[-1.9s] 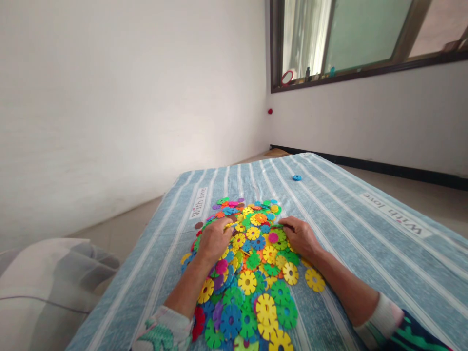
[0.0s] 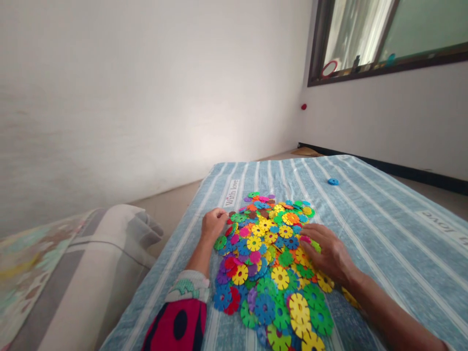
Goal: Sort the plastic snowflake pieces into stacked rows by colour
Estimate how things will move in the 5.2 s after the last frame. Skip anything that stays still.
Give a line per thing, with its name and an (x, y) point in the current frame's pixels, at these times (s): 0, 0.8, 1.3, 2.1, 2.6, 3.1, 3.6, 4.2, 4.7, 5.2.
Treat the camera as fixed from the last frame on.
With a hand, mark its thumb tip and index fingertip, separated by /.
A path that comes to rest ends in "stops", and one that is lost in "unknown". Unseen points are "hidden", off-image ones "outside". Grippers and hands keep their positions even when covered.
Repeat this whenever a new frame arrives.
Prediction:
pile of colourful plastic snowflake pieces: (269, 268) (277, 252) (273, 250) (271, 249) (266, 237) (261, 237) (258, 236) (255, 240) (254, 237) (258, 224)
right hand: (303, 242)/(299, 237) (243, 274)/(248, 266) (276, 324)/(262, 308) (257, 332)/(246, 310) (285, 295)/(278, 248) (271, 273)/(270, 229) (302, 224)/(308, 211) (266, 219)/(269, 207) (266, 223)/(266, 224) (280, 209)/(282, 221)

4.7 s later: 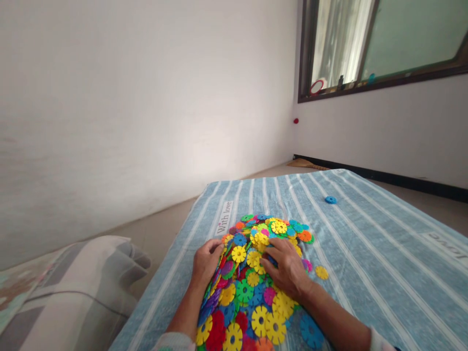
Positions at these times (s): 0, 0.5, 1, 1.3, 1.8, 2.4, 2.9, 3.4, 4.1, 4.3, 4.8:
pile of colourful plastic snowflake pieces: (250, 278) (253, 264) stops
right hand: (264, 257)/(264, 258) (279, 240)/(282, 253) (278, 239)/(282, 251) (278, 239)/(282, 252) (277, 240)/(280, 250) (278, 241)/(282, 253) (283, 237)/(279, 235) (274, 240)/(277, 241) (274, 245)/(276, 241) (276, 247)/(278, 242) (271, 246)/(270, 236)

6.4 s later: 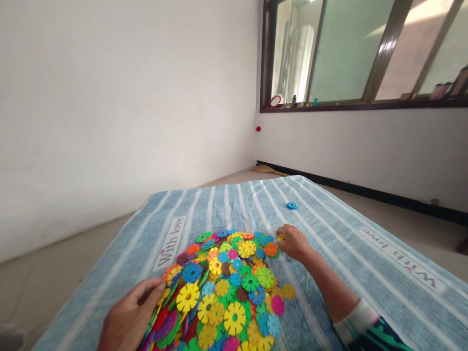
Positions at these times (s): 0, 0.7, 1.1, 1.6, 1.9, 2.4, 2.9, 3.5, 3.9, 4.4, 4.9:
yellow plastic snowflake piece: (246, 249) (246, 249) (246, 249) (248, 250) (247, 249) (248, 250) (274, 238) (284, 240) stops
yellow plastic snowflake piece: hidden hidden hidden hidden hidden hidden (249, 254) (249, 255) (254, 248) (285, 237) (283, 238)
right hand: (282, 241)/(276, 237) (284, 244)/(275, 235) (282, 243)/(276, 231) (254, 256)/(245, 248) (256, 254)/(246, 246) (249, 258)/(242, 252) (270, 242)/(264, 235) (254, 258)/(243, 252) (257, 252)/(249, 245) (288, 241)/(279, 232) (287, 244)/(278, 235)

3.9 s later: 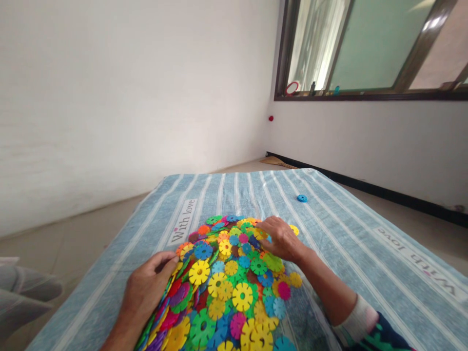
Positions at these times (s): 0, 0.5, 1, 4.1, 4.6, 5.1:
yellow plastic snowflake piece: (261, 234) (293, 227) (291, 228) (293, 196) stops
right hand: (264, 237)/(257, 230) (295, 231)/(286, 222) (294, 234)/(285, 225) (289, 195)/(288, 189) (287, 206)/(286, 206) (283, 244)/(281, 246)

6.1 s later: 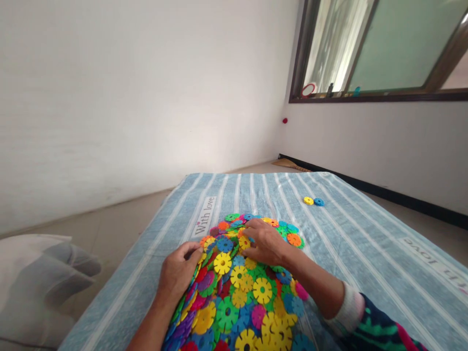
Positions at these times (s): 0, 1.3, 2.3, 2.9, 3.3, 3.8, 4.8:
yellow plastic snowflake piece: (245, 244) (307, 196) (307, 197) stops
right hand: (244, 252)/(245, 245) (307, 201)/(305, 195) (307, 203)/(306, 197) (305, 214)/(302, 212) (303, 261)/(300, 259) (304, 260)/(301, 262) (306, 260)/(302, 262)

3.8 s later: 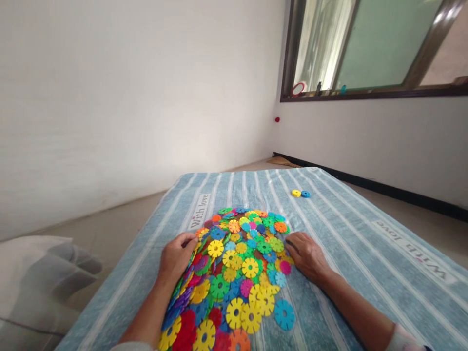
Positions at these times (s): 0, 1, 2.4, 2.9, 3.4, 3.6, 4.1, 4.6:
yellow plastic snowflake piece: (268, 286) (268, 286) (268, 286) (269, 305) (298, 241) (298, 239) (296, 241) (295, 241)
right hand: (288, 245)/(286, 247) (290, 245)/(287, 247) (262, 320)/(249, 287) (264, 320)/(263, 305) (295, 238)/(299, 240) (297, 237)/(297, 238) (296, 240)/(295, 235) (297, 242)/(294, 237)

